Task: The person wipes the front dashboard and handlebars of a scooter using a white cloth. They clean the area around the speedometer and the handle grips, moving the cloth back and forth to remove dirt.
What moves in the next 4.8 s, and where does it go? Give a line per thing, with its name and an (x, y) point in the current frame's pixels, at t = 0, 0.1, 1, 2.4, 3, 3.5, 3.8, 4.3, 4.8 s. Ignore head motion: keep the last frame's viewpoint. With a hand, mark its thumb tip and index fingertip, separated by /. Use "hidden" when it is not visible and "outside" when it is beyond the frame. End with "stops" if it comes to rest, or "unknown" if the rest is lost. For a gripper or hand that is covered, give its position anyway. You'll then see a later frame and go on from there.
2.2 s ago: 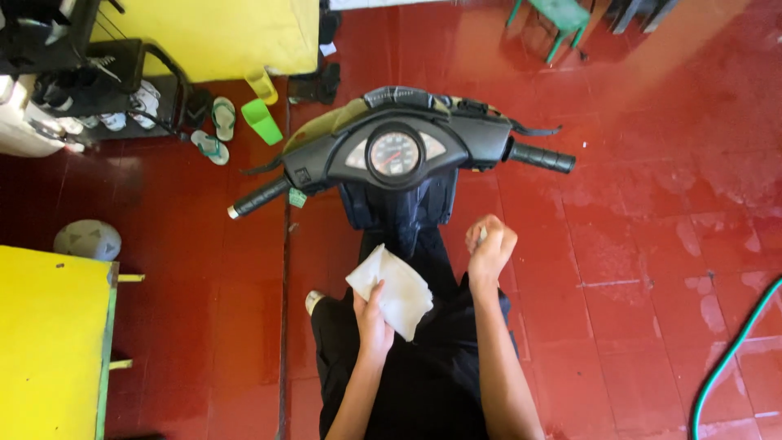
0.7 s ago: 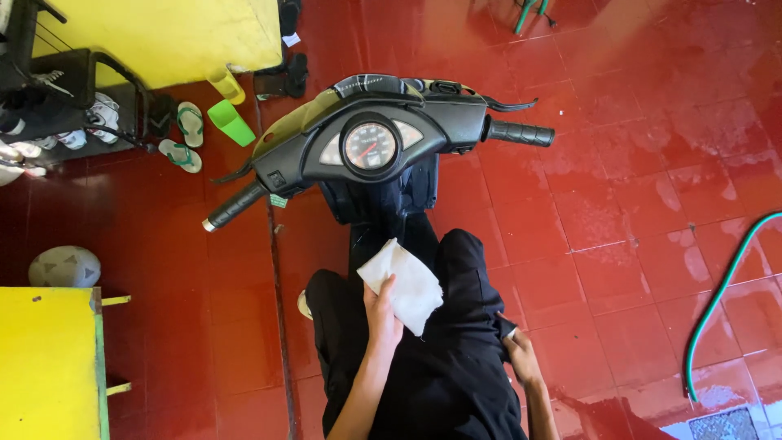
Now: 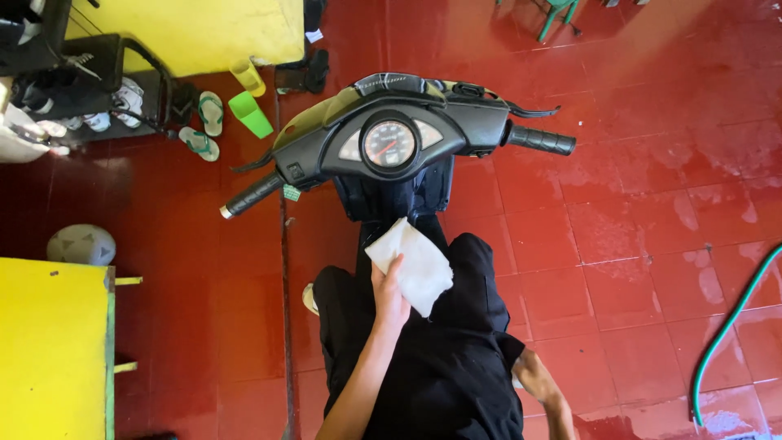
white cloth: (413, 265) (413, 262) (416, 263) (416, 271) (419, 281) stops
small white bottle: (518, 381) (515, 371) (521, 341) hidden hidden hidden (524, 375) hidden hidden
left hand: (400, 262)/(394, 245) (400, 257)/(395, 241) (399, 256)/(397, 241) (398, 266)/(397, 253) (400, 272)/(399, 258) stops
right hand: (518, 365)/(511, 361) (515, 361)/(503, 349) (506, 345)/(514, 335) (508, 340)/(502, 344) (518, 345)/(506, 331) (514, 363)/(514, 358) (513, 364)/(515, 367) (508, 336)/(503, 341) (500, 357)/(505, 340)

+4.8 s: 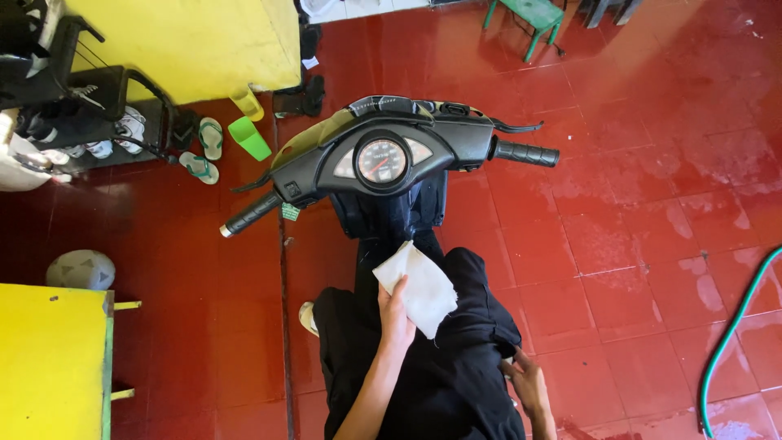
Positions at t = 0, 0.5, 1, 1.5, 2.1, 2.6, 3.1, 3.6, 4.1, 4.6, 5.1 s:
white cloth: (419, 287) (413, 288) (418, 281) (448, 233) (469, 131) (389, 171) (483, 148) (372, 167) (439, 252) (382, 160) (423, 243)
left hand: (405, 281)/(399, 267) (400, 280)/(396, 267) (403, 273)/(399, 260) (459, 260)/(443, 224) (282, 137)/(279, 124) (275, 134)/(284, 127) (331, 147)/(321, 125) (331, 163)/(322, 120) stops
right hand: (503, 364)/(507, 347) (510, 367)/(514, 352) (508, 354)/(510, 344) (482, 287)/(491, 251) (433, 133)/(469, 107) (361, 185)/(373, 158) (441, 155)/(455, 143) (366, 191)/(347, 157) (453, 228)/(450, 231) (381, 182)/(373, 159) (431, 230)/(429, 233)

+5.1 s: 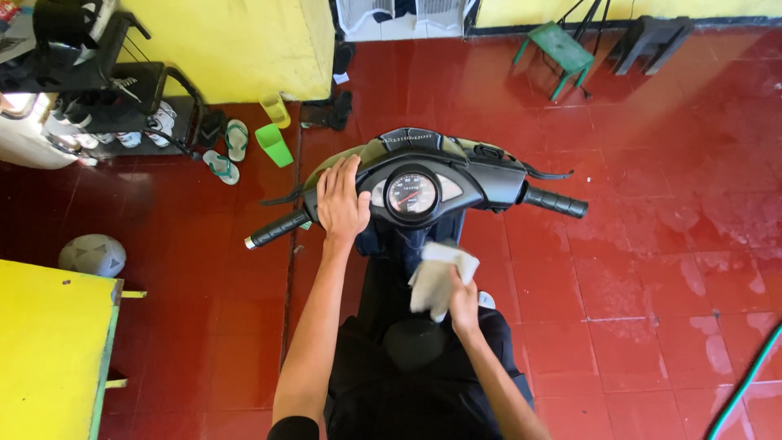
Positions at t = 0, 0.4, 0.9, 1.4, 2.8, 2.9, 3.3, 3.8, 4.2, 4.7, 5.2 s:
white cloth: (441, 279) (575, 223) (448, 188) (426, 179) (486, 251) (530, 240) (478, 201) (359, 288) (384, 276) (370, 275) (336, 198)
left hand: (370, 195)/(358, 154) (372, 195)/(360, 155) (374, 196)/(359, 153) (372, 195)/(359, 152) (366, 194)/(358, 157) (368, 195)/(358, 157) (371, 197)/(358, 157) (354, 198)/(351, 164) (378, 286)/(366, 275) (350, 293)/(358, 279) (359, 202)/(345, 178)
right hand: (451, 267)/(448, 268) (545, 226)/(583, 217) (426, 194)/(426, 167) (436, 204)/(411, 168) (503, 229)/(502, 236) (547, 224)/(547, 222) (432, 211)/(457, 183) (371, 277)/(374, 258) (390, 272)/(389, 258) (363, 321)/(350, 304) (421, 232)/(434, 206)

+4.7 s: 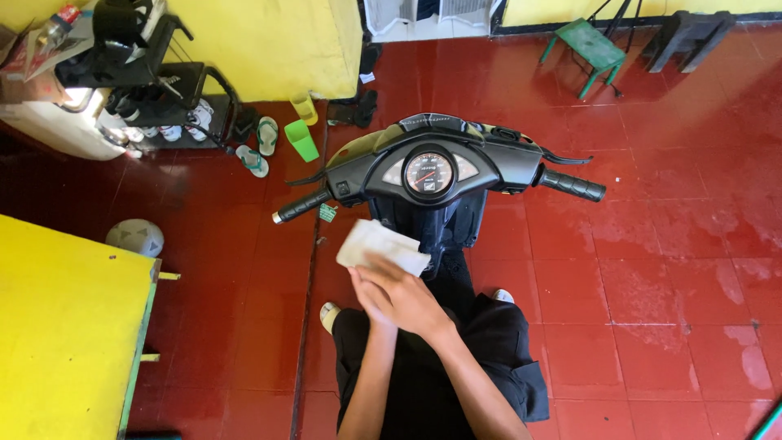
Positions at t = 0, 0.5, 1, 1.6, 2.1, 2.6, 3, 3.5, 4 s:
white cloth: (381, 249) (352, 173) (400, 205) (399, 226) (444, 242) (451, 275) (505, 201) (433, 214) (543, 138)
left hand: (363, 271)/(372, 259) (373, 178)/(360, 154) (421, 221)/(409, 197) (383, 218)/(388, 214) (416, 227)/(428, 225) (455, 258)/(451, 249) (406, 200)/(397, 186) (379, 172)/(363, 148) (383, 180)/(364, 149)
right hand: (371, 282)/(360, 266) (430, 205)/(442, 179) (422, 216)/(439, 185) (449, 244)/(455, 222) (485, 231)/(451, 227) (474, 261)/(465, 252) (477, 210)/(499, 191) (428, 224)/(438, 195) (517, 138)/(540, 116)

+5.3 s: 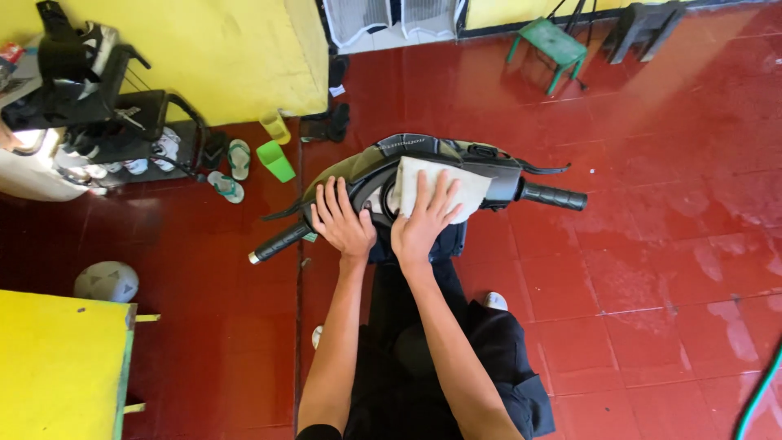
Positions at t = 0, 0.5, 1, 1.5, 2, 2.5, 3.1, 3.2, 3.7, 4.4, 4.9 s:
white cloth: (440, 191) (420, 193) (563, 196) (478, 152) (499, 141) (513, 124) (474, 146) (495, 132) (478, 135) (554, 126) (455, 238)
right hand: (409, 212)/(420, 171) (405, 220)/(394, 180) (571, 189)/(582, 184) (485, 158)/(492, 150) (498, 143)/(509, 131) (511, 124)/(512, 126) (492, 158)/(480, 140) (501, 136)/(501, 130) (488, 138)/(493, 129) (555, 121)/(551, 117) (450, 256)/(452, 224)

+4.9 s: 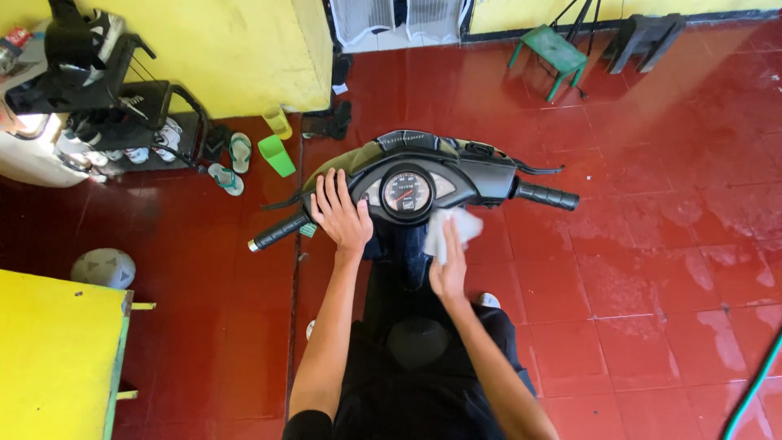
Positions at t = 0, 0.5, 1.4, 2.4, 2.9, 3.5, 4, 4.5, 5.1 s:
white cloth: (450, 233) (517, 174) (407, 279) (344, 211) (405, 297) (363, 209) (374, 223) (362, 303) (370, 232)
left hand: (367, 201)/(343, 169) (366, 200)/(340, 171) (392, 244)/(388, 229) (359, 224)/(359, 193) (397, 292)/(406, 286) (393, 219)/(376, 186) (396, 242)/(384, 208) (342, 287)/(351, 285) (333, 228)/(341, 212)
right hand: (445, 252)/(448, 220) (479, 184)/(529, 154) (412, 264)/(407, 267) (425, 193)/(437, 162) (420, 193)/(432, 162) (426, 196)/(433, 164) (437, 207)/(427, 181) (400, 213)/(417, 171) (385, 204)/(398, 168)

